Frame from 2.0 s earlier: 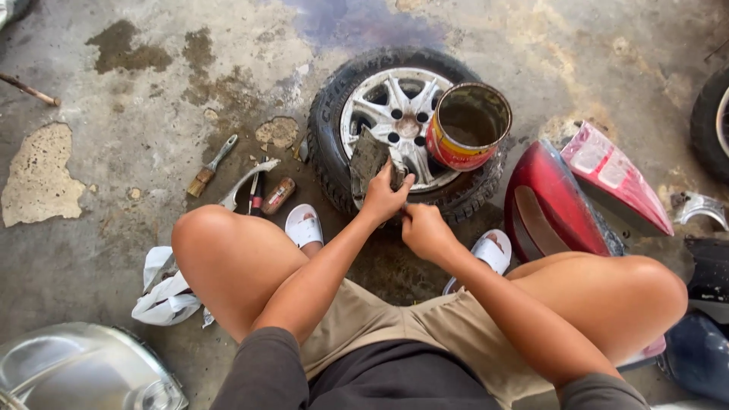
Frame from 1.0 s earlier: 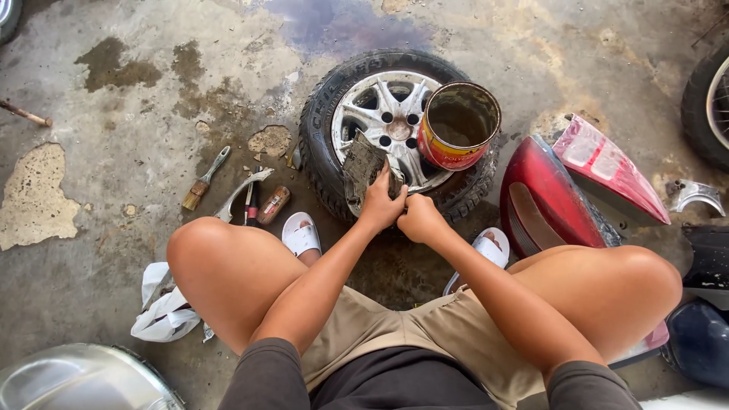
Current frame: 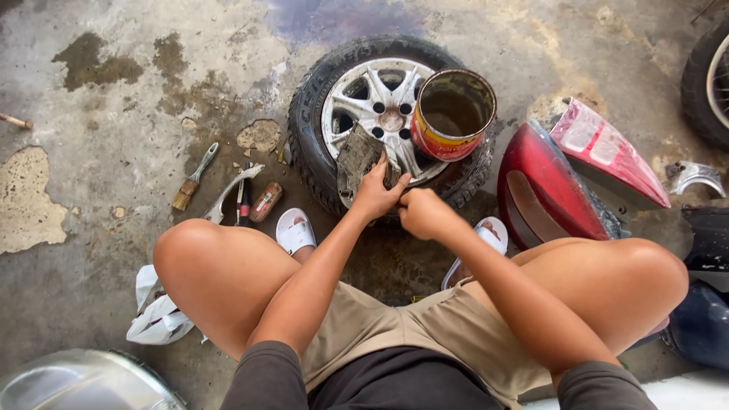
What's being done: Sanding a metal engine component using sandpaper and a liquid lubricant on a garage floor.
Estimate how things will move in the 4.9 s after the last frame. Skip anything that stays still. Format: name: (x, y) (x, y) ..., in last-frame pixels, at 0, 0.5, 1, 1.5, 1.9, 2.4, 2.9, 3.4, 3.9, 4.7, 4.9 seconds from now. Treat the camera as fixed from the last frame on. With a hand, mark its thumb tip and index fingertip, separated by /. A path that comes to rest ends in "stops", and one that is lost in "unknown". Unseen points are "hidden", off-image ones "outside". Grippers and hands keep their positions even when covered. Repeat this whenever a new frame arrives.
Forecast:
gray metal engine cover with vent grille: (361, 159) (360, 154) (352, 162) (348, 163) (348, 161) stops
left hand: (410, 175)/(388, 152) (375, 162)/(364, 151) (366, 171)/(353, 157) (361, 164)/(350, 158) (361, 159)/(349, 153) (362, 161)/(349, 150) (365, 162)/(355, 155) (357, 153)/(345, 145) (364, 153)/(354, 147) (362, 154)/(348, 145) (366, 162)/(352, 154)
right hand: (401, 209)/(403, 216) (394, 204)/(391, 199) (395, 224)/(385, 198) (386, 214)/(382, 194) (391, 218)/(386, 200) (391, 211)/(383, 199) (388, 207)/(381, 194) (394, 212)/(390, 201) (388, 193)/(381, 184) (400, 202)/(395, 197) (394, 189)/(390, 186)

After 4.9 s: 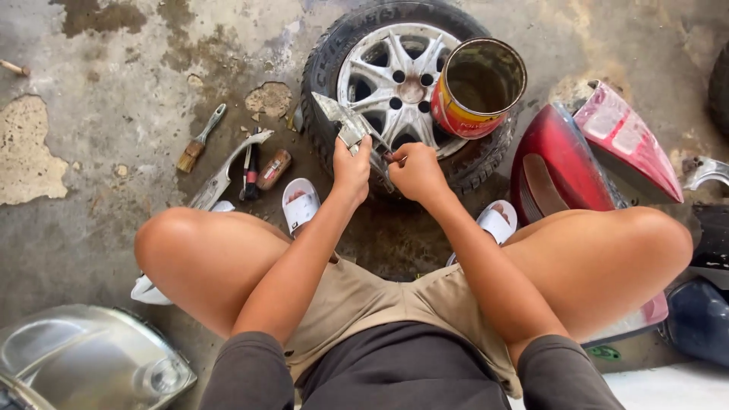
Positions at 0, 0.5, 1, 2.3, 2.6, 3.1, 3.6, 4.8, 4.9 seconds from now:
gray metal engine cover with vent grille: (353, 129) (354, 130) (358, 124) (360, 127) (351, 124) (364, 125) (383, 133) (365, 119) (366, 115)
reddish-brown sandpaper stick: (388, 157) (391, 160) (394, 158) (393, 166) (411, 173) (406, 173) (405, 165) (411, 169) (413, 172)
left hand: (369, 134)/(354, 125) (373, 132)/(342, 134) (380, 139)/(354, 136) (372, 135)/(352, 129) (370, 123)/(338, 125) (377, 116)/(346, 117) (405, 139)/(369, 117) (413, 124)/(405, 104) (414, 127)/(406, 107)
right hand: (397, 165)/(393, 162) (401, 172)/(399, 167) (401, 171)/(401, 167) (397, 181)/(397, 178) (425, 196)/(424, 191) (422, 193)/(418, 188) (420, 175)/(412, 169) (431, 186)/(417, 170) (432, 184)/(414, 171)

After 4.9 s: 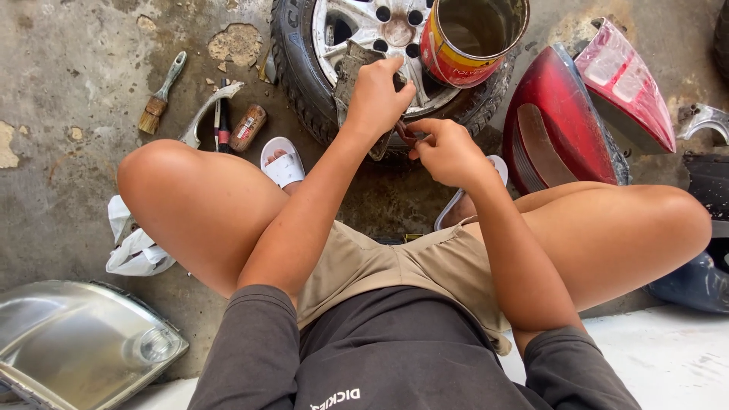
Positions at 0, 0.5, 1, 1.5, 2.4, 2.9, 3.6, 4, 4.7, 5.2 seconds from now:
gray metal engine cover with vent grille: (354, 71) (353, 94) (346, 71) (352, 73) (338, 92) (344, 84) (375, 98) (374, 87) (375, 95) (372, 94)
reddish-brown sandpaper stick: (407, 136) (401, 159) hidden hidden hidden hidden hidden hidden hidden hidden
left hand: (408, 85)/(398, 61) (421, 120)/(417, 94) (390, 128)/(385, 85) (361, 121)/(368, 102) (399, 102)/(376, 108) (392, 108)/(377, 103) (386, 105)/(367, 94) (389, 103)/(355, 102) (389, 102)/(352, 106) (396, 95)/(351, 105)
right hand: (428, 148)/(408, 135) (395, 163)/(394, 150) (378, 153)/(377, 144) (383, 149)/(382, 136) (400, 145)/(398, 149) (394, 136)/(389, 142) (394, 135)/(388, 130) (390, 128)/(385, 135) (391, 134)/(383, 131) (399, 125)/(406, 141)

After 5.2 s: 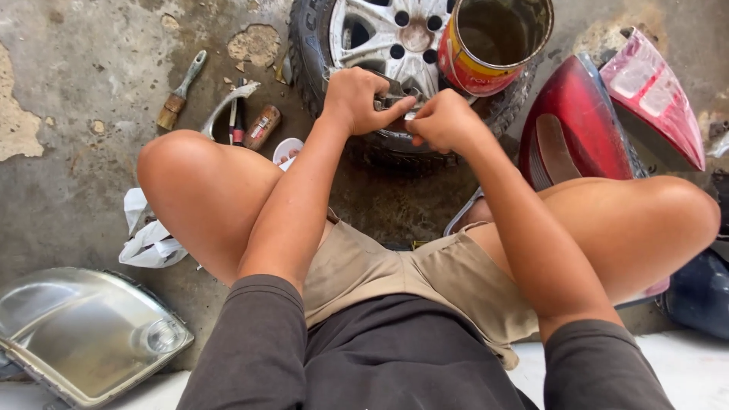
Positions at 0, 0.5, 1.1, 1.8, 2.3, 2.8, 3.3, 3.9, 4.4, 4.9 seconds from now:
reddish-brown sandpaper stick: hidden hidden hidden (450, 132) (413, 128) (413, 130) (412, 131) hidden hidden hidden
right hand: (413, 128)/(420, 143) (411, 129)/(415, 137) (406, 127)/(416, 133) (487, 138)/(494, 147) (433, 134)/(440, 141) (414, 126)/(422, 130) (421, 145)/(409, 136) (411, 135)/(407, 138) (414, 142)/(408, 144) (414, 149)/(410, 153)

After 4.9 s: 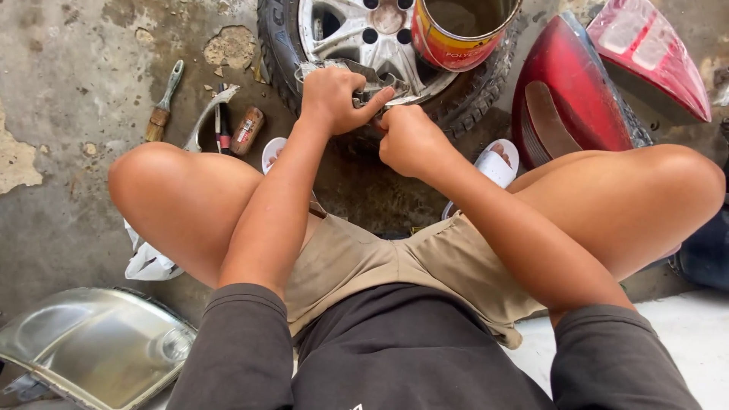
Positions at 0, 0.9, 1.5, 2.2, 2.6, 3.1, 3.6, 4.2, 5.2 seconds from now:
right hand: (394, 139)/(391, 144) (398, 135)/(392, 134) (422, 134)/(411, 128) (400, 136)/(387, 128) (404, 138)/(387, 123) (411, 137)/(391, 115) (403, 134)/(392, 126) (405, 130)/(394, 124) (388, 126)/(382, 123)

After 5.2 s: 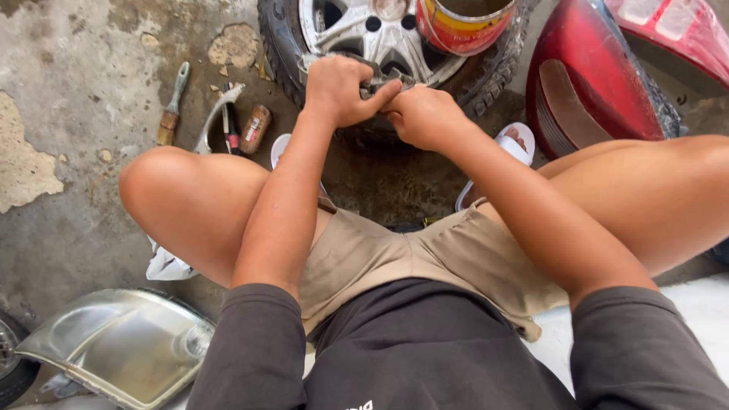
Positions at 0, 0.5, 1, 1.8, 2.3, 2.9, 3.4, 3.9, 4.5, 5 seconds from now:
gray metal engine cover with vent grille: (375, 77) (377, 81) (376, 79) (374, 79) (371, 80) (370, 76) (370, 70) (371, 62) (369, 65) (366, 73)
reddish-brown sandpaper stick: (388, 115) hidden hidden (416, 121) (408, 117) (394, 109) (391, 110) (393, 117) (400, 114) (388, 115)
left hand: (397, 82)/(354, 90) (401, 83)/(355, 93) (399, 81)/(356, 92) (397, 86)/(354, 93) (396, 77)/(353, 86) (385, 85)/(346, 93) (393, 85)/(350, 94) (389, 85)/(353, 93) (383, 83)/(355, 85) (381, 92)/(352, 96)
right hand: (396, 118)/(390, 115) (405, 118)/(395, 117) (409, 120)/(397, 114) (449, 130)/(439, 125) (433, 132)/(420, 121) (408, 118)/(399, 111) (392, 112)/(390, 111) (399, 106)/(393, 104) (401, 105)/(401, 114) (395, 118)/(388, 113)

